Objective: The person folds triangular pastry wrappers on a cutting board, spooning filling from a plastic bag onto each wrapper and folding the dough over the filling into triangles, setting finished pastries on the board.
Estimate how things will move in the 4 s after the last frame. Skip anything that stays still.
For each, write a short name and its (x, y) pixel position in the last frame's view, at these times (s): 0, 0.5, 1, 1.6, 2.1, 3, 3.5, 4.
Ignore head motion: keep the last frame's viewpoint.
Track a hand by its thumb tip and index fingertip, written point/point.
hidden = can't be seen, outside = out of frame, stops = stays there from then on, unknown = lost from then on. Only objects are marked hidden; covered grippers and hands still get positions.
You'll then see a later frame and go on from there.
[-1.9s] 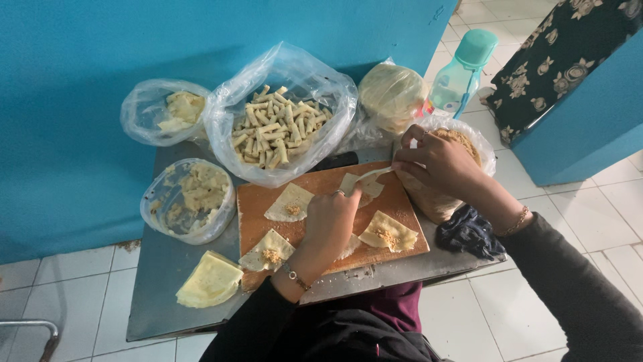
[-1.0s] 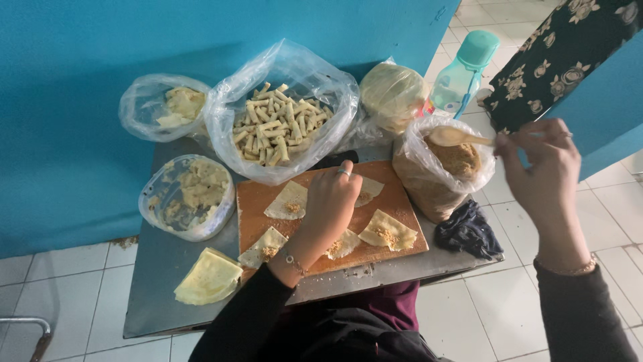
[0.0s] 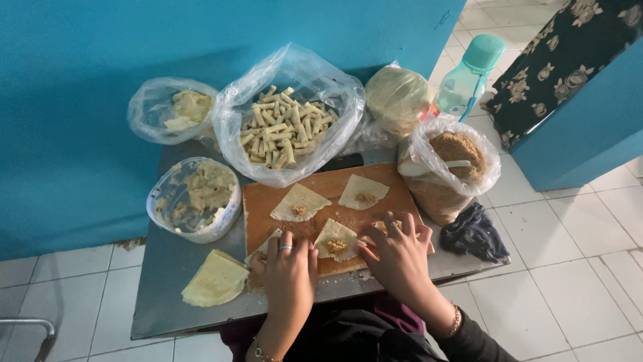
left hand: (316, 251)/(307, 248) (330, 247)/(326, 237) (341, 253)/(340, 235) (341, 264)/(341, 246) (340, 262)/(338, 251) (335, 257)/(341, 246) (338, 239)/(338, 235) (336, 250)/(331, 243)
right hand: (356, 249)/(363, 235) (352, 245)/(356, 230) (349, 252)/(350, 226) (369, 249)/(365, 225) (364, 256)/(362, 226) (351, 251)/(345, 221) (351, 245)/(348, 236) (355, 246)/(343, 235)

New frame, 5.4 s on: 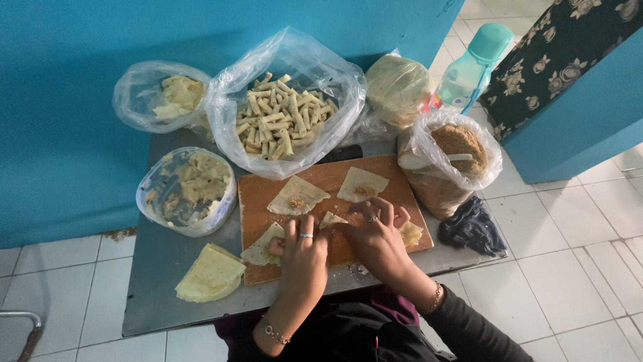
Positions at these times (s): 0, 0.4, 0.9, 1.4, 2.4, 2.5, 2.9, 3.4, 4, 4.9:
pastry wrapper with filling: (333, 223) (332, 220) (335, 219) (335, 213) (323, 244) (315, 240) hidden hidden hidden hidden
left hand: (323, 245)/(324, 234) (323, 240)/(326, 220) (321, 238)/(324, 218) (318, 229)/(320, 206) (251, 264)/(248, 251) (249, 263)/(245, 251) (256, 256)/(247, 248) (260, 257)/(254, 251) (274, 253)/(273, 238) (272, 258)/(276, 244)
right hand: (348, 235)/(336, 228) (341, 235)/(332, 221) (347, 238)/(331, 217) (348, 233)/(327, 208) (335, 247)/(332, 242) (329, 242)/(326, 236) (319, 220)/(314, 191) (299, 254)/(308, 244) (298, 252)/(303, 227) (289, 266)/(281, 229)

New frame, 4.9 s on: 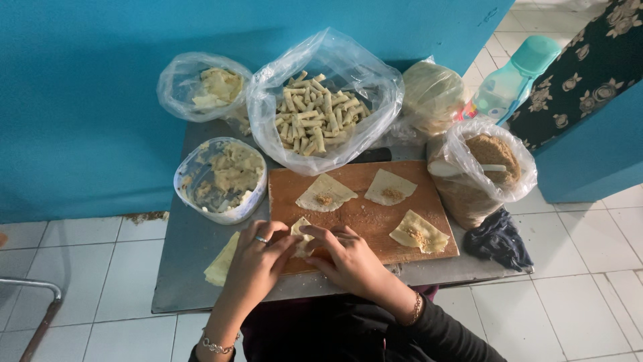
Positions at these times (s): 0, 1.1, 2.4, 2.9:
right hand: (308, 262)/(304, 225) (319, 249)/(310, 240) (304, 243)/(302, 234) (317, 240)/(303, 228)

